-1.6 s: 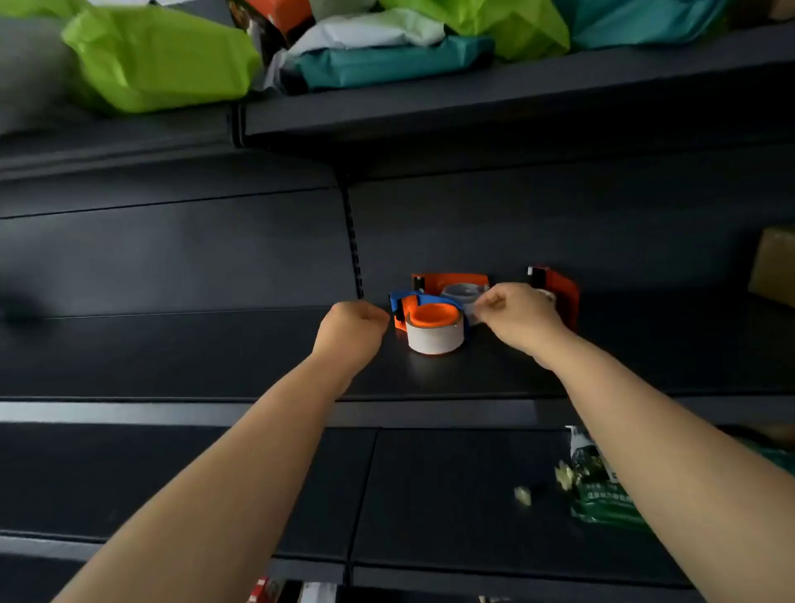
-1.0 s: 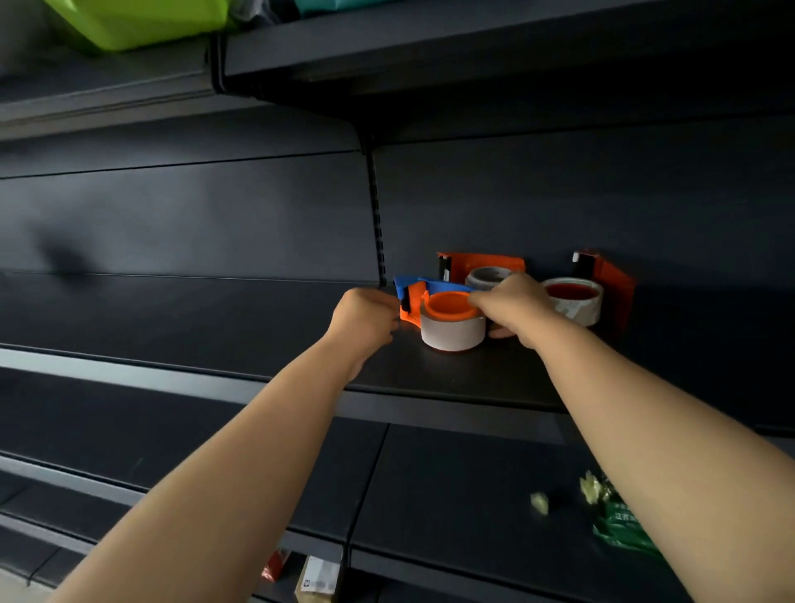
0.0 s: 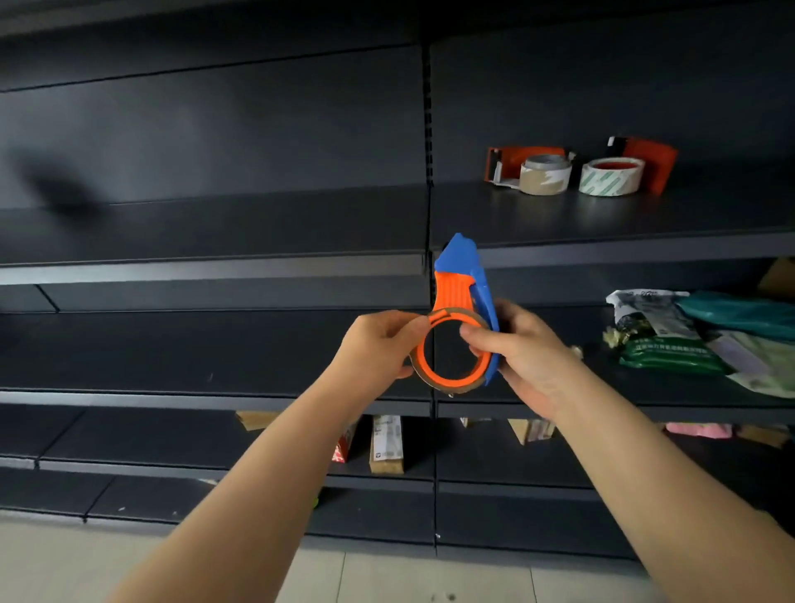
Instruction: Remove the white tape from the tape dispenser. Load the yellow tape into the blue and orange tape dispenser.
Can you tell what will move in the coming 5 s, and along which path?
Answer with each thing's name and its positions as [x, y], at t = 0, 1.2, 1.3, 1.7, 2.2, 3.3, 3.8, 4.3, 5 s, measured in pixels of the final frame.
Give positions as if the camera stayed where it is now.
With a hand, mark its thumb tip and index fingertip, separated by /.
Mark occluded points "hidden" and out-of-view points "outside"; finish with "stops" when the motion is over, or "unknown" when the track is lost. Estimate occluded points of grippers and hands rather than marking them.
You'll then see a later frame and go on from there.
blue and orange tape dispenser: [460, 311] [509, 358] [521, 353] [553, 353] [570, 339] [545, 327] [564, 340] [565, 268] [430, 195]
white tape roll: [451, 354] [491, 402] [501, 399] [526, 399] [538, 383] [530, 376] [493, 349] [478, 322] [336, 227]
left hand: [423, 319]/[435, 326] [491, 373]/[476, 362] [502, 369]/[491, 360] [533, 386]/[506, 363] [542, 374]/[519, 344] [528, 343]/[506, 331] [479, 327]/[485, 318] [460, 300]/[464, 304] [311, 204]/[304, 228]
right hand: [457, 330]/[457, 303] [511, 369]/[504, 343] [521, 365]/[513, 341] [562, 355]/[529, 331] [578, 342]/[549, 326] [570, 320]/[525, 325] [581, 326]/[538, 337] [568, 278]/[563, 267] [438, 184]/[450, 193]

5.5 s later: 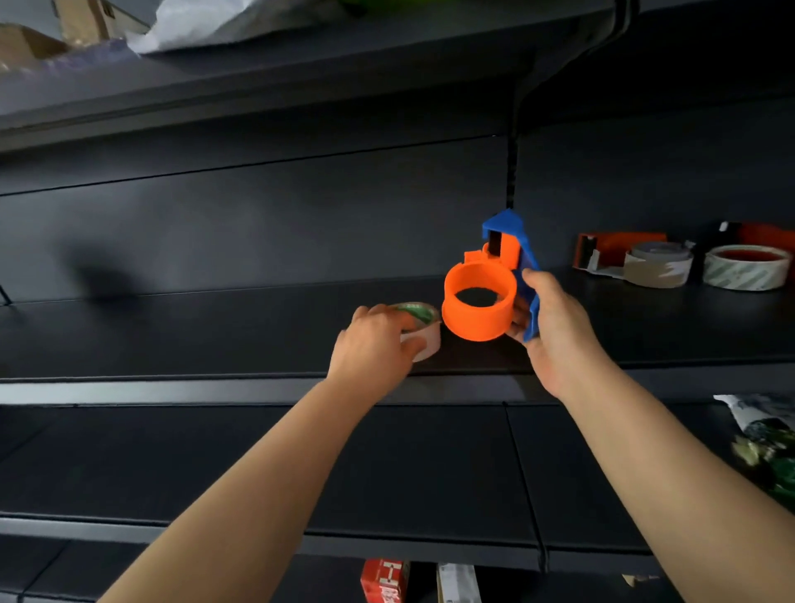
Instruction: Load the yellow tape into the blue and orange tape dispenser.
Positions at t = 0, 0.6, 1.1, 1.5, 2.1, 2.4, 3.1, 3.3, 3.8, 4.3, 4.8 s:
blue and orange tape dispenser: [491, 280] [369, 305] outside outside outside outside outside outside outside outside [100, 519]
white tape roll: [415, 331] [369, 316] stops
yellow tape roll: outside outside outside outside outside outside outside outside outside outside [53, 501]
left hand: [414, 331]/[414, 317] [305, 305]/[302, 353] outside outside outside outside outside outside outside outside outside
right hand: [519, 270]/[510, 280] [383, 318]/[373, 320] outside/[30, 395] outside outside outside outside outside outside outside/[8, 422] [7, 564]/[165, 509]

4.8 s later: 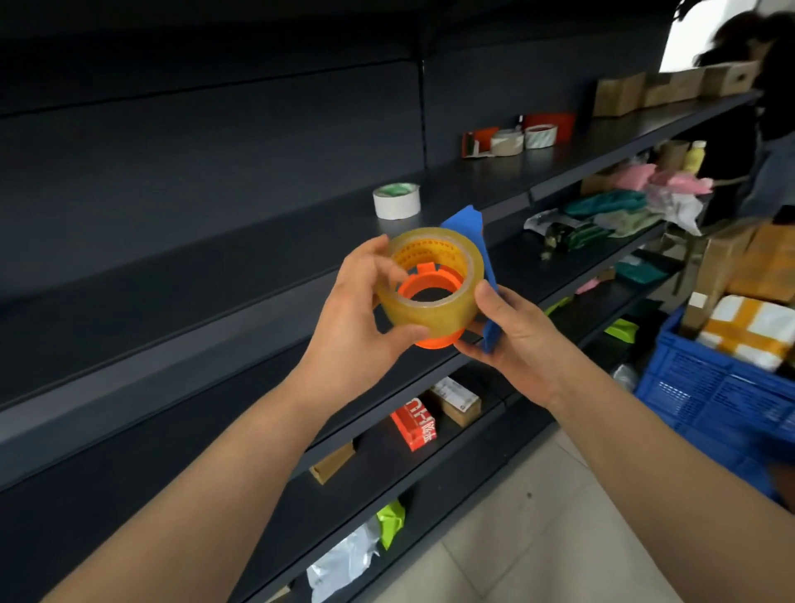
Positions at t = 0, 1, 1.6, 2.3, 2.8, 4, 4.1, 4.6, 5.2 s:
blue and orange tape dispenser: [457, 281] [541, 205] [581, 169] [579, 173] [584, 193] [583, 186] [580, 184] [565, 175] [560, 173]
yellow tape roll: [430, 282] [521, 217] [563, 189] [564, 191] [568, 211] [580, 220] [578, 220] [567, 208] [573, 202]
left hand: [429, 333]/[409, 280] [507, 221]/[488, 190] [558, 188]/[537, 166] [577, 184]/[555, 172] [580, 209]/[552, 177] [618, 190]/[573, 188] [615, 191]/[572, 187] [586, 188]/[551, 183] [586, 186]/[572, 178]
right hand: [474, 284]/[456, 284] [558, 193]/[534, 205] [600, 159]/[572, 176] [576, 183]/[558, 186] [589, 212]/[565, 188] [579, 203]/[574, 165] [579, 203]/[568, 177] [587, 225]/[571, 170] [579, 225]/[570, 175]

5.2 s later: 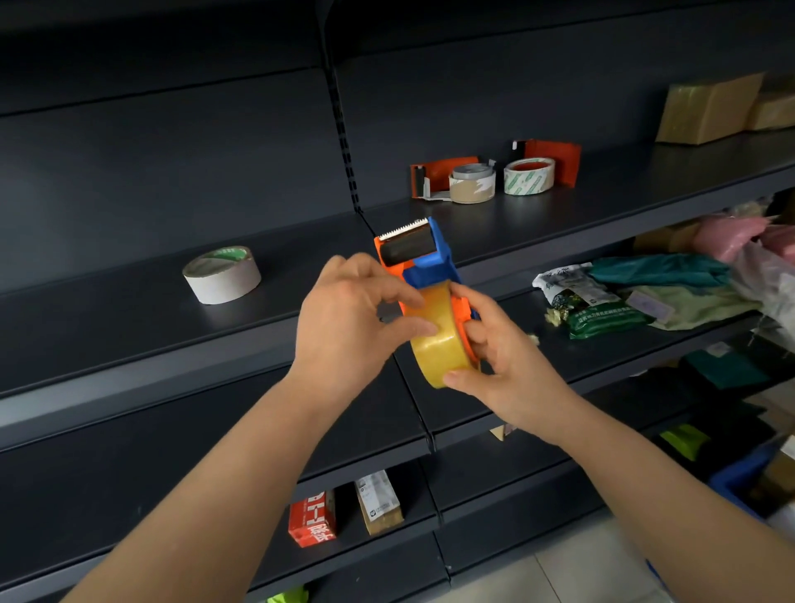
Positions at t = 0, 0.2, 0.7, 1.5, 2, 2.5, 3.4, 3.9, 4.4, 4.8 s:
blue and orange tape dispenser: [429, 280] [429, 282] [417, 325] [402, 333] [399, 343] [396, 342] [391, 348] [391, 344] [397, 339] [390, 336]
yellow tape roll: [442, 334] [442, 337] [438, 370] [420, 384] [419, 392] [418, 392] [421, 396] [423, 392] [434, 383] [433, 377]
left hand: [437, 323]/[423, 301] [419, 301]/[417, 292] [407, 309]/[392, 318] [366, 297]/[366, 304] [333, 283]/[336, 298] [374, 301]/[362, 286] [365, 286]/[361, 280] [355, 288]/[348, 262] [349, 269]/[352, 266] [320, 240]/[313, 232]
right hand: [442, 376]/[450, 284] [441, 378]/[449, 288] [415, 366]/[429, 307] [404, 406]/[412, 333] [402, 422]/[405, 331] [397, 394]/[413, 323] [401, 421]/[404, 339] [409, 421]/[407, 338] [426, 421]/[417, 338] [419, 408]/[415, 303]

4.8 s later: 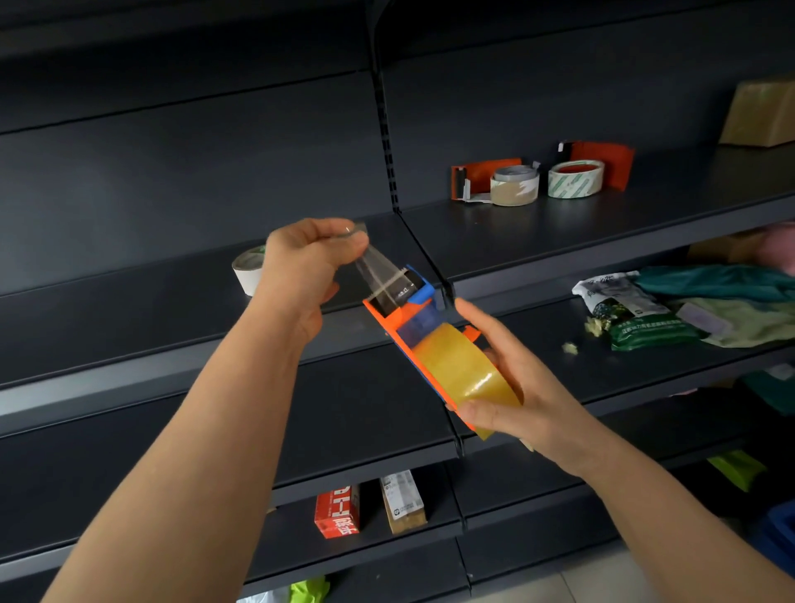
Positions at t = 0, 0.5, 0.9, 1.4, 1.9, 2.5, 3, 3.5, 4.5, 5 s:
blue and orange tape dispenser: [429, 336] [433, 361] [462, 338] [461, 319] [470, 309] [475, 364] [467, 368] [509, 219] [492, 230] [492, 230]
yellow tape roll: [470, 379] [480, 387] [493, 363] [504, 342] [504, 337] [455, 380] hidden hidden hidden hidden
left hand: [363, 238]/[356, 230] [363, 263]/[359, 240] [413, 352]/[426, 300] [464, 364]/[467, 330] [506, 343]/[485, 314] [452, 258]/[451, 233] [431, 226]/[448, 231] [414, 185]/[430, 179] [417, 245]/[393, 218] [423, 242]/[396, 224]
right hand: [455, 409]/[454, 303] [486, 397]/[458, 318] [533, 352]/[484, 294] [513, 288]/[481, 294] [495, 363]/[490, 266] [481, 409]/[467, 332] [456, 398]/[463, 329] [523, 253]/[510, 160] [423, 230]/[420, 232] [418, 221]/[419, 225]

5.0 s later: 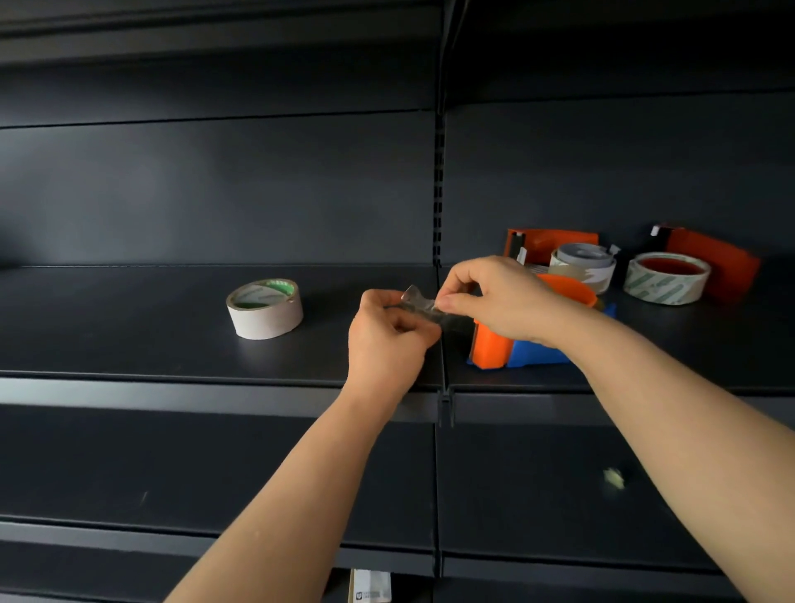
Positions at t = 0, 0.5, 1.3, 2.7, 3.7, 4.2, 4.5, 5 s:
left hand: [435, 326]/[409, 296] [431, 307]/[429, 304] [410, 303]/[415, 300] [330, 281]/[334, 254] [426, 282]/[428, 282] [391, 275]/[394, 275] [406, 278]/[411, 281] [370, 270]/[388, 262]
right hand: [433, 301]/[433, 306] [436, 291]/[433, 297] [415, 274]/[412, 282] [447, 258]/[442, 266] [448, 257]/[440, 265] [438, 260]/[432, 267] [439, 260]/[431, 261] [449, 261]/[445, 254]

